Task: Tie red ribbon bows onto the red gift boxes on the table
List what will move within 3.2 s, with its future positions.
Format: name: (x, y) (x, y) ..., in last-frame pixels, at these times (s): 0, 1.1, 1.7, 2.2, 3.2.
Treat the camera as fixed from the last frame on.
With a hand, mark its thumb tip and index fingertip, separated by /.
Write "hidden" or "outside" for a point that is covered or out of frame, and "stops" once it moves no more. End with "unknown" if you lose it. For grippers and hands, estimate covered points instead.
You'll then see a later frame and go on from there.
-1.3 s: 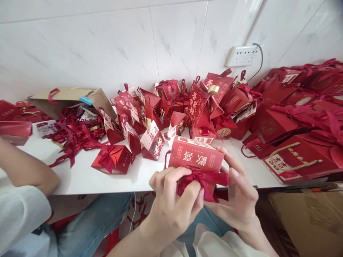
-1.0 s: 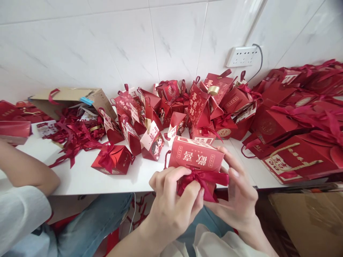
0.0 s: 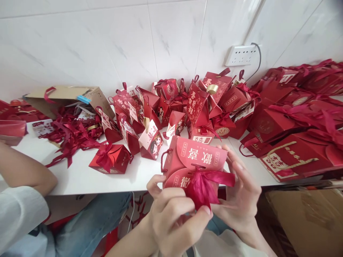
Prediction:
red gift box with ribbon bow and gold lettering: (194, 170) (199, 169) (204, 165) (201, 164) (254, 159)
right hand: (197, 195)/(235, 167) (201, 193)/(243, 165) unknown

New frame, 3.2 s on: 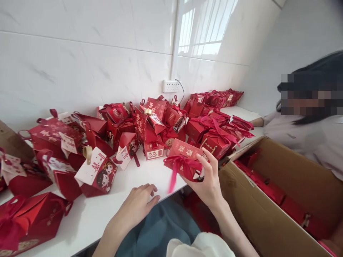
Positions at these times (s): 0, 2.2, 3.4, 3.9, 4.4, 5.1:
red floral gift box with gold handle: hidden (111, 198) (183, 108) (169, 123) stops
triangular cartoon couple box with gold loop: (97, 173) (97, 173) (97, 173) (97, 173) (97, 173) (106, 196)
left hand: (158, 193)/(158, 196) (164, 229)/(170, 224) (122, 195)/(126, 193) (122, 199)/(127, 195) (122, 199)/(125, 194) (71, 231)/(79, 216)
right hand: (185, 173)/(198, 154) (184, 183)/(182, 181) (183, 117)/(195, 112) (166, 129)/(172, 124) unknown

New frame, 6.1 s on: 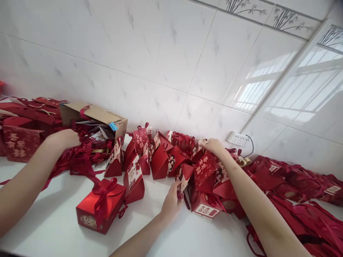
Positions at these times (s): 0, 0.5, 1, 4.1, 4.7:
triangular cartoon couple box with red loop: (184, 179) (179, 179) (184, 223) hidden (192, 172)
red window gift box with white wedding card: hidden hidden hidden (193, 217) (186, 211)
left hand: (180, 195)/(182, 182) (165, 176)/(163, 177) (173, 178)/(177, 185) (185, 181)/(186, 188) (190, 195)/(189, 199)
right hand: (202, 136)/(208, 141) (191, 195)/(187, 176) (193, 222)/(196, 202) (202, 236)/(202, 212) (197, 195)/(196, 196)

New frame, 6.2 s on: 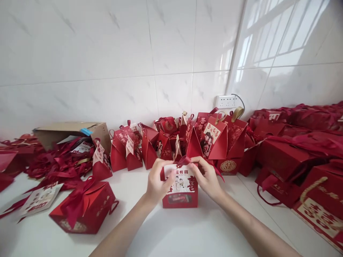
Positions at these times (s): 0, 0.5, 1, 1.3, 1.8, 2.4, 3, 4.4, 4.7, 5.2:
left hand: (174, 168)/(172, 162) (170, 171)/(179, 168) (174, 171)/(183, 168) (174, 169)/(182, 165) (172, 168)/(180, 164) (174, 167)/(176, 165) (174, 168)/(183, 167) (174, 168)/(174, 168) (173, 167)/(177, 165) (172, 171)/(180, 160)
right hand: (189, 163)/(186, 164) (186, 167)/(185, 168) (186, 171)/(184, 166) (186, 175)/(177, 168) (186, 175)/(175, 167) (185, 175)/(176, 169) (186, 176)/(176, 169) (185, 174)/(180, 171) stops

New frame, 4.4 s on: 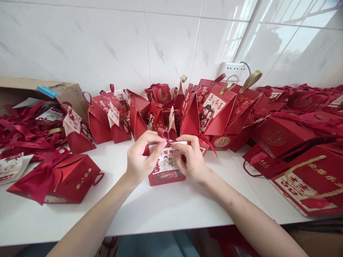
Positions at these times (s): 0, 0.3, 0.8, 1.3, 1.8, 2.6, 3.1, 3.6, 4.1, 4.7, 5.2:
red window gift box with white wedding card: (167, 165) (166, 166) (168, 167) (169, 171) (169, 171) (170, 172) (170, 171) (170, 173) (170, 173) (172, 165) (187, 143)
left hand: (164, 144)/(165, 144) (164, 143)/(169, 142) (163, 148)/(173, 135) (167, 153)/(178, 136) (167, 151)/(177, 136) (167, 149)/(178, 137) (167, 150)/(177, 139) (168, 151)/(163, 121) (168, 152)/(166, 141) (161, 144)/(159, 132) (173, 160)/(151, 126)
right hand: (177, 151)/(172, 148) (177, 152)/(170, 149) (178, 151)/(171, 149) (176, 151)/(175, 148) (177, 151)/(175, 149) (177, 148)/(177, 153) (176, 150)/(177, 154) (177, 151)/(177, 155) (176, 150)/(177, 156) (185, 146)/(184, 147) (220, 134)/(215, 123)

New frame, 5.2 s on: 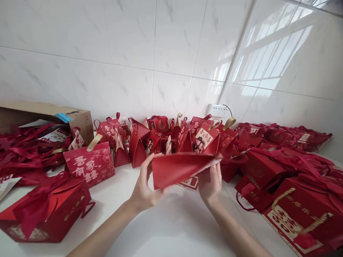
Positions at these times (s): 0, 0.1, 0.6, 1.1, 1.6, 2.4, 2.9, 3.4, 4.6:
red window gift box with white wedding card: (184, 170) (190, 174) (184, 172) (185, 167) (167, 189) (188, 164) (179, 170) (184, 173) (177, 191)
left hand: (171, 186)/(154, 152) (172, 194)/(154, 161) (157, 158)/(169, 170) (154, 190)/(156, 160) (161, 170)/(155, 163) (176, 200)/(161, 154) (153, 171)/(159, 157) (141, 167)/(162, 167) (149, 161)/(162, 162)
right hand: (212, 163)/(207, 153) (214, 168)/(206, 154) (210, 157)/(195, 166) (208, 160)/(204, 162) (182, 172)/(183, 175) (215, 158)/(209, 153) (203, 156)/(197, 158) (204, 157)/(197, 161) (193, 162)/(192, 168)

